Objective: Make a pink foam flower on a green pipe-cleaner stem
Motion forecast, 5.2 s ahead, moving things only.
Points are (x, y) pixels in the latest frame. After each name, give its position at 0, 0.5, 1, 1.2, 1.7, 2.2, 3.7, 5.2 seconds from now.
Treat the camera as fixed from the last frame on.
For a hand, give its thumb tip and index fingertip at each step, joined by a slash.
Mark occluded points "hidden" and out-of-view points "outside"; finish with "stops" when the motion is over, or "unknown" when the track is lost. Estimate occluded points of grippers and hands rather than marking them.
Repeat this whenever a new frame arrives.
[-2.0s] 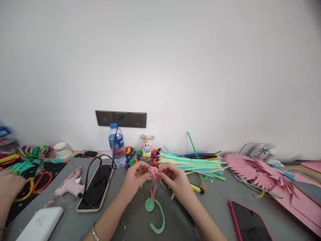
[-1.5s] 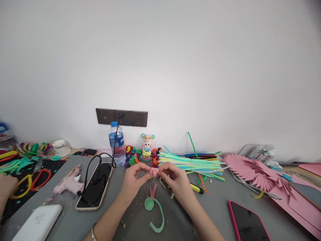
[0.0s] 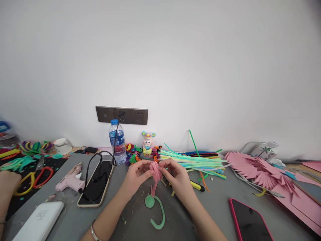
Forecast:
pink pipe-cleaner flower bud: (155, 171) (149, 164) (148, 162) (147, 162) (151, 166) (154, 168) (156, 175) (156, 173)
folded pink pipe-cleaner petal: (153, 189) (153, 189) (153, 180) (158, 171) (162, 164) (157, 166) hidden hidden
left hand: (154, 171)/(154, 166) (146, 162)/(147, 161) (145, 161)/(146, 161) (145, 160)/(145, 160) (149, 164)/(150, 163) (152, 166)/(152, 165) (153, 170)/(151, 167) (154, 172)/(151, 173)
right hand: (160, 166)/(160, 167) (161, 182)/(151, 183) (150, 180)/(154, 184) (155, 171)/(159, 171) (162, 164)/(160, 164) (159, 167)/(160, 168) (158, 173)/(164, 175) (158, 171)/(164, 176)

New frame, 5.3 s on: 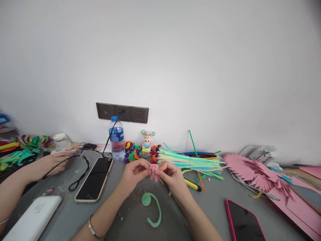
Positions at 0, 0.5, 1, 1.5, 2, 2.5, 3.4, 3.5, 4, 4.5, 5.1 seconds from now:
pink pipe-cleaner flower bud: (154, 171) (154, 174) (154, 175) (154, 173) (152, 169) (150, 165) (148, 162) (148, 162) (150, 164) (150, 164) (152, 165)
left hand: (152, 171)/(149, 172) (153, 173)/(147, 174) (153, 174)/(144, 175) (151, 169)/(143, 171) (151, 168)/(143, 169) (147, 164)/(139, 167) (145, 161)/(138, 165) (146, 162)/(138, 165) (148, 163)/(139, 167) stops
right hand: (155, 170)/(161, 175) (155, 171)/(160, 177) (155, 171)/(161, 178) (156, 166)/(157, 174) (169, 157)/(156, 167) (182, 152)/(174, 159) (182, 152)/(180, 161) (180, 153)/(174, 160) (167, 161)/(164, 164) (165, 163)/(161, 165) (167, 158)/(168, 166)

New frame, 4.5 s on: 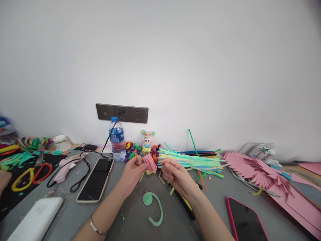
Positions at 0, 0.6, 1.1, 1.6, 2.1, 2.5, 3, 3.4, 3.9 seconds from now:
right hand: (165, 163)/(162, 165) (167, 158)/(169, 165) (166, 159)/(162, 162) (165, 159)/(167, 165) (166, 158)/(161, 159) (169, 158)/(166, 157) (170, 157)/(169, 159) (174, 156)/(170, 157) (174, 157)/(174, 158)

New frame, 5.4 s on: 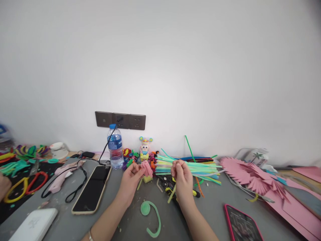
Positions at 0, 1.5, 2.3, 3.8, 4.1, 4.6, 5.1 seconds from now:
pink pipe-cleaner flower bud: (146, 169) (146, 168) (150, 172) (151, 170) (151, 171) (151, 173) (151, 174)
left hand: (145, 168)/(137, 173) (145, 168)/(137, 173) (148, 171)/(140, 175) (148, 172)/(147, 171) (149, 173)/(146, 170) (149, 175)/(145, 174) (149, 177)/(145, 177)
right hand: (177, 162)/(177, 168) (167, 163)/(165, 167) (156, 170)/(155, 171) (155, 172)/(154, 173) (155, 172)/(154, 173) (154, 174)/(154, 173) (153, 175)/(154, 176)

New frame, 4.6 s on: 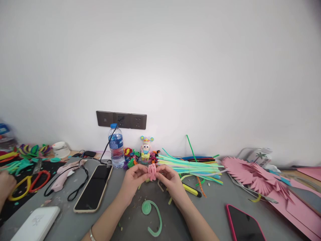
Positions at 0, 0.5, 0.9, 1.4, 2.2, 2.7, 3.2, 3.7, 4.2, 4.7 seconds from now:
pink pipe-cleaner flower bud: (152, 172) (152, 174) (152, 175) (151, 176) (152, 173) (149, 170) (151, 172) (153, 179) (154, 185) (153, 179)
left hand: (151, 174)/(147, 173) (151, 176)/(146, 176) (151, 176)/(147, 177) (151, 178)/(147, 180) (150, 175)/(148, 178) (146, 171)/(146, 170) (149, 174)/(149, 172) (152, 180)/(149, 182) (154, 185)/(148, 188) (152, 180)/(149, 182)
right hand: (155, 173)/(156, 173) (154, 175)/(155, 176) (154, 176)/(156, 178) (153, 177)/(155, 181) (155, 173)/(154, 174) (156, 173)/(152, 172) (156, 173)/(154, 173) (156, 180)/(159, 182) (155, 184)/(160, 187) (155, 179)/(159, 183)

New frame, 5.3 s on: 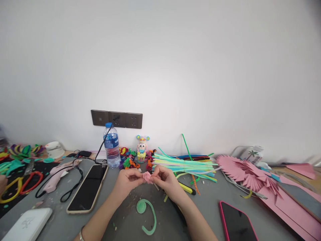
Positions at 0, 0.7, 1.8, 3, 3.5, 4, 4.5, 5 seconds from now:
pink pipe-cleaner flower bud: (147, 177) (147, 174) (147, 175) (147, 171) (143, 169) (135, 162) stops
left hand: (147, 179)/(145, 181) (146, 177)/(147, 177) (148, 177)/(148, 180) (147, 177)/(148, 174) (143, 170)/(142, 169) (135, 162)/(136, 163) (136, 162)/(138, 164) (138, 163)/(138, 165)
right hand: (149, 177)/(155, 180) (147, 177)/(155, 180) (148, 177)/(155, 182) (148, 173)/(151, 175) (152, 169)/(147, 173) (158, 169)/(159, 171) (160, 171)/(162, 171) (162, 171)/(164, 171)

